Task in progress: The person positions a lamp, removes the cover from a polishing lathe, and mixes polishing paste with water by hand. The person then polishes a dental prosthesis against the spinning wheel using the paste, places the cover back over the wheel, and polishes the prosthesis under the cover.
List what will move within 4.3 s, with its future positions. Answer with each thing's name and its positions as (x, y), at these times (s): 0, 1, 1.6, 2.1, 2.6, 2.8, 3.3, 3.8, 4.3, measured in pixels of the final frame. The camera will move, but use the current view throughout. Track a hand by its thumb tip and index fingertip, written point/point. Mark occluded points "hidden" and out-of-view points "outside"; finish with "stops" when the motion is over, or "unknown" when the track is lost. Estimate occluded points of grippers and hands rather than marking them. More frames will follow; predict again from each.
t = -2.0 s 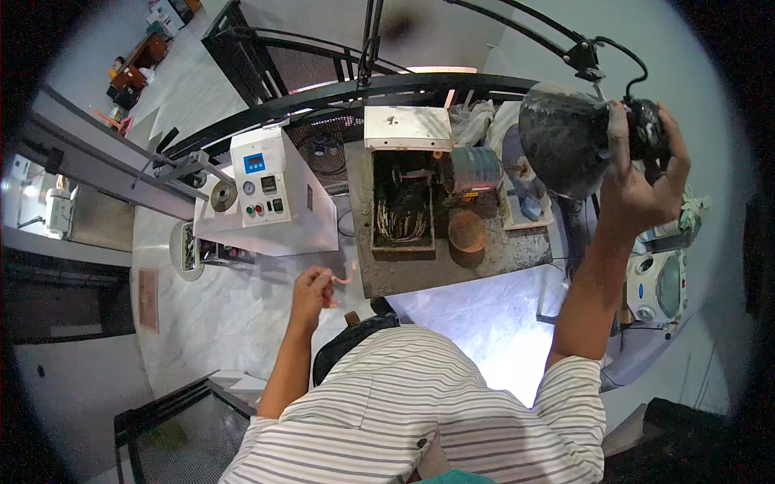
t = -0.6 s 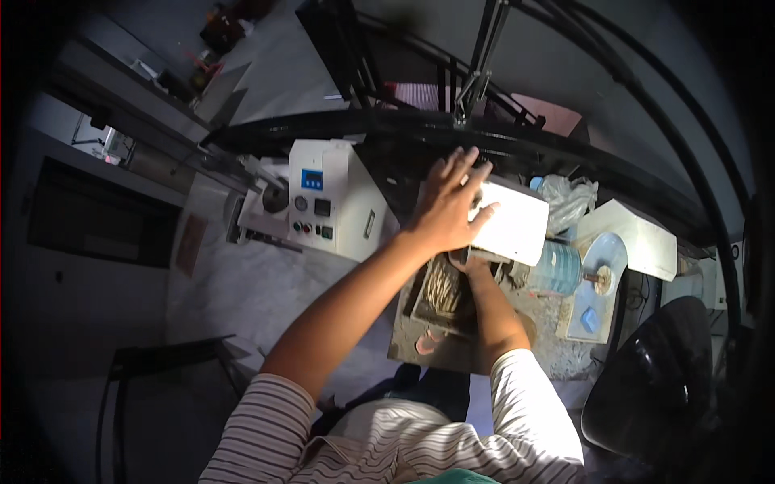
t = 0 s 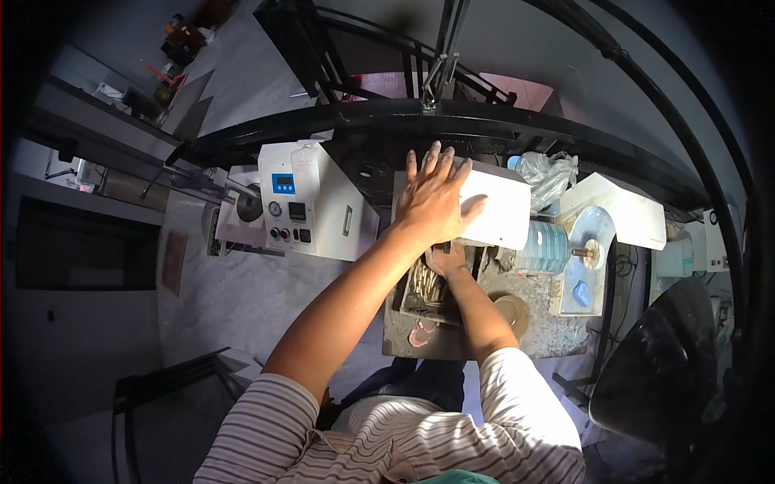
right hand: (446, 232)/(437, 220) (422, 241)/(431, 223) (415, 256)/(428, 238) (416, 266)/(426, 243) (414, 302)/(422, 281) (429, 276)/(441, 257) (441, 259)/(464, 259) (436, 289)/(451, 295) (446, 308)/(463, 293)

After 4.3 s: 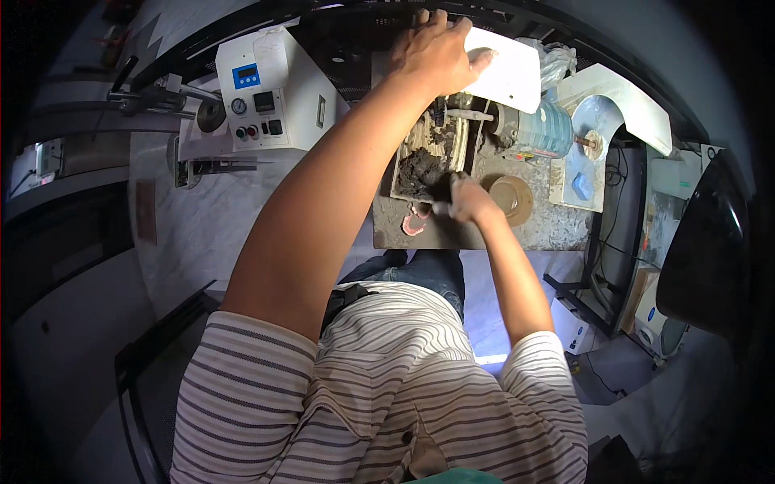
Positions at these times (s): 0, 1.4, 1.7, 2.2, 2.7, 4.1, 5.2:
right hand: (441, 192)/(458, 177) (461, 207)/(458, 204) (454, 207)/(456, 204) (452, 209)/(451, 196) (414, 218)/(413, 193) (449, 214)/(457, 205) (458, 214)/(454, 200)

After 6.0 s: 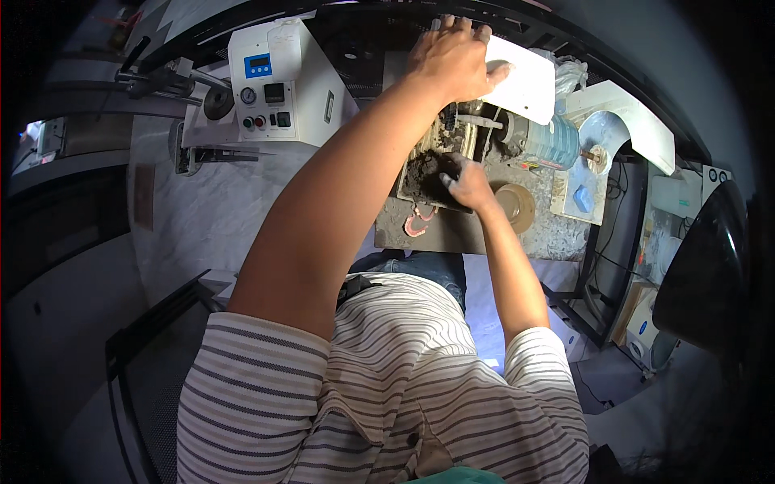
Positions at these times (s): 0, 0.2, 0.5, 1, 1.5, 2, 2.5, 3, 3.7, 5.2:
brown plastic water bowl: (515, 207) (515, 207) (515, 207) (508, 201) (506, 201) (473, 183) (466, 179) (504, 194) (470, 185) (507, 207)
right hand: (441, 181)/(450, 159) (430, 197)/(452, 167) (474, 198)/(483, 181) (498, 192)/(511, 184) (521, 218)/(522, 226) (502, 189)/(502, 196) (492, 176)/(491, 189) (520, 211)/(521, 222) (497, 198)/(496, 201) (497, 205)/(508, 202)

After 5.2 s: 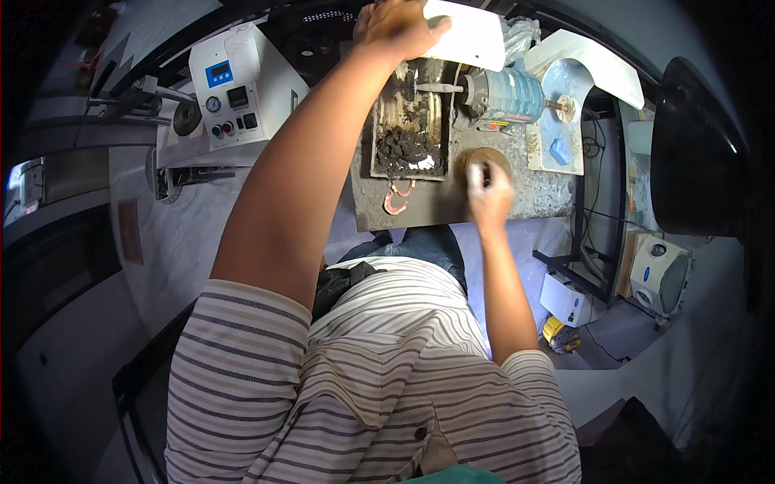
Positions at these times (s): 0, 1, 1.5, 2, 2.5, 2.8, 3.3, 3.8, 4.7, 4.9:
right hand: (474, 168)/(485, 164) (388, 159)/(387, 126) (403, 135)/(418, 103) (409, 151)/(411, 156) (394, 154)/(411, 114) (401, 180)/(402, 162) (390, 170)/(388, 159) (407, 154)/(414, 154) (412, 150)/(410, 142) (416, 156)/(418, 152)

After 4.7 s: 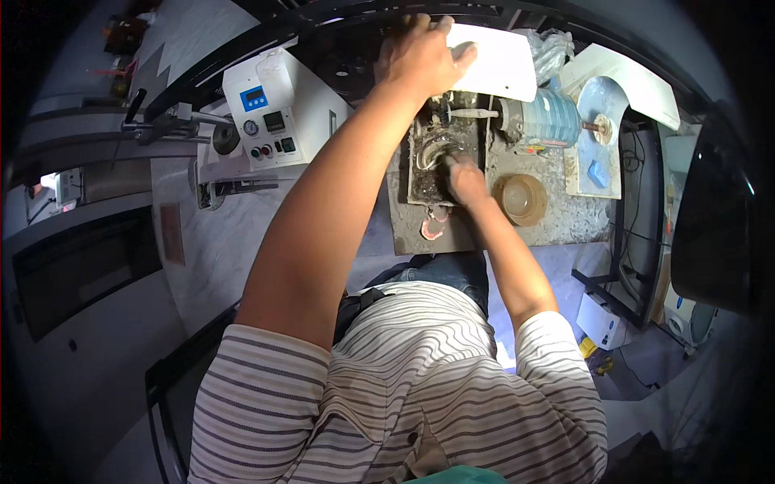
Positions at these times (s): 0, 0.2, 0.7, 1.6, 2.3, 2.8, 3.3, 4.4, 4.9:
right hand: (448, 173)/(447, 164) (453, 179)/(456, 174) (446, 169)/(446, 154) (447, 177)/(450, 178) (443, 175)/(457, 153) (429, 160)/(447, 132) (464, 148)/(467, 149) (447, 193)/(438, 169) (425, 174)/(425, 175)

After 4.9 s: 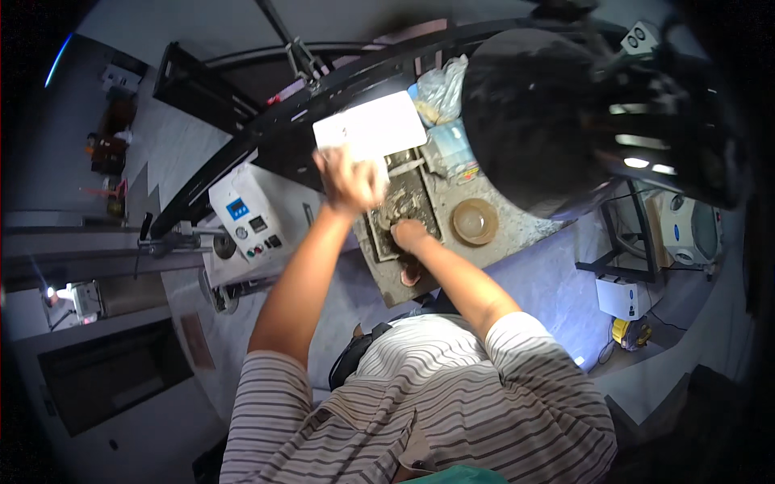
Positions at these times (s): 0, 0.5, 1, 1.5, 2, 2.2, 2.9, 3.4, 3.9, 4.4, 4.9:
pink denture: (409, 277) (409, 277) (409, 277) (409, 277) (418, 275) (420, 274) (419, 286) (391, 279) (383, 274) (380, 273) (377, 279)
left hand: (382, 161)/(372, 153) (448, 202)/(466, 183) (456, 208)/(465, 191) (412, 239)/(410, 231) (421, 275)/(408, 262) (425, 278)/(412, 263) (409, 281)/(412, 281) (382, 276)/(384, 275) (375, 267)/(377, 266) (370, 267)/(373, 266) (369, 272)/(371, 270)
right hand: (398, 233)/(400, 234) (406, 221)/(412, 203) (413, 226)/(418, 211) (431, 221)/(433, 223) (426, 228)/(431, 216) (420, 226)/(425, 226) (402, 214)/(396, 197) (413, 234)/(423, 223) (412, 225)/(418, 219) (406, 232)/(417, 208) (425, 223)/(423, 208)

